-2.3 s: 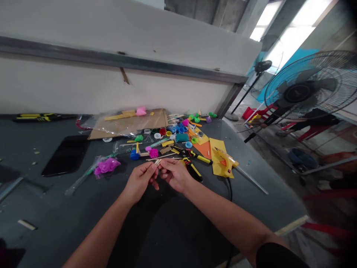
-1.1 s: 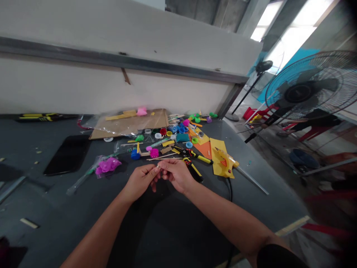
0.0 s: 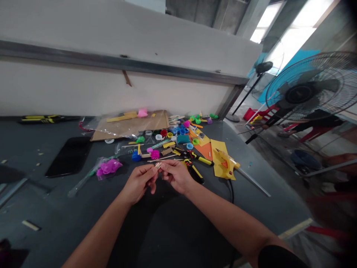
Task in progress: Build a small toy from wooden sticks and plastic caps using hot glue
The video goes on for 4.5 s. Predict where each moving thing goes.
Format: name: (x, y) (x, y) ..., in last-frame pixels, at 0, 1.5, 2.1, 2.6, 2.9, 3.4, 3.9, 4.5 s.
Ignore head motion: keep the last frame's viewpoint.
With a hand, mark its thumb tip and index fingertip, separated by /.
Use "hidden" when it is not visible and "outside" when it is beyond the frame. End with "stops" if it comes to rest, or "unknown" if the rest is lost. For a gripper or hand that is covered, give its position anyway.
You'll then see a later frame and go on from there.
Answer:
short wooden stick: (159, 166) hidden hidden (159, 171) (162, 163) (188, 142) (163, 173) (160, 170)
left hand: (159, 169)/(155, 180) (159, 171)/(151, 183) (157, 168)/(153, 181) (158, 169)/(154, 180) (161, 171)/(158, 177) (167, 163)/(166, 165) (150, 168)/(155, 165) (150, 177)/(154, 172)
right hand: (160, 166)/(159, 165) (158, 175)/(153, 171) (159, 171)/(156, 168) (159, 173)/(156, 170) (165, 162)/(166, 161) (189, 145)/(189, 143) (165, 172)/(164, 171) (162, 169)/(161, 168)

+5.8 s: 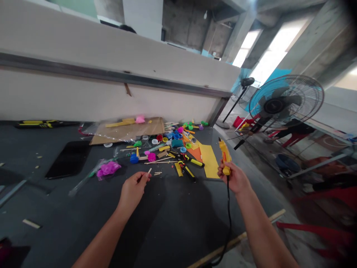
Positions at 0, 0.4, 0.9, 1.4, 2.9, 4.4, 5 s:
yellow hot glue gun: (225, 153) (192, 151) (174, 169) (175, 167) (166, 181) stops
short wooden stick: (150, 171) (147, 172) (144, 170) (163, 182) (143, 170) stops
left hand: (148, 174)/(150, 176) (147, 173)/(149, 179) (145, 172)/(145, 179) (164, 183)/(164, 193) (144, 172)/(143, 181) stops
right hand: (224, 163)/(219, 162) (199, 155)/(189, 152) (167, 180)/(166, 179) (165, 179)/(168, 173) (162, 190)/(161, 192) (163, 187)/(162, 189) (162, 188)/(159, 184)

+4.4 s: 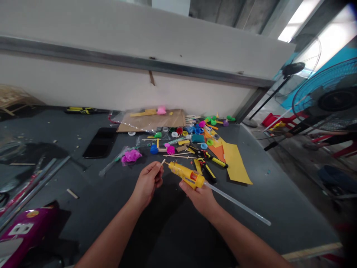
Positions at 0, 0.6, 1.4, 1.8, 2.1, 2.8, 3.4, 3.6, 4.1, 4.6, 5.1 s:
yellow hot glue gun: (187, 175) (186, 176) (185, 176) (185, 175) (186, 175) (185, 170) stops
right hand: (182, 182)/(181, 184) (181, 183)/(178, 178) (181, 183)/(178, 179) (180, 183)/(178, 179) (182, 182)/(179, 178) (180, 176)/(177, 171) (178, 176)/(176, 170) stops

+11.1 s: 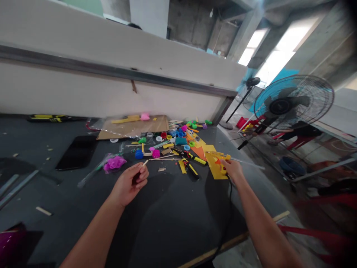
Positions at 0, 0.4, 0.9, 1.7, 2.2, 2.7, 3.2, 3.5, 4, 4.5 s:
short wooden stick: (145, 163) (149, 165) (146, 164) (154, 168) (155, 169) (155, 170) (155, 169) (155, 169) (155, 169) (155, 166)
left hand: (145, 164)/(142, 173) (149, 167)/(145, 175) (145, 166)/(142, 174) (153, 170)/(149, 177) (155, 169)/(152, 177) (155, 168)/(152, 177) stops
right hand: (219, 160)/(222, 166) (185, 159)/(182, 160) (166, 169)/(165, 169) (160, 167)/(160, 167) (159, 168)/(158, 169) (159, 169)/(158, 171) (160, 170)/(157, 170) (160, 169)/(156, 171) (161, 169)/(155, 171) (160, 169)/(156, 165)

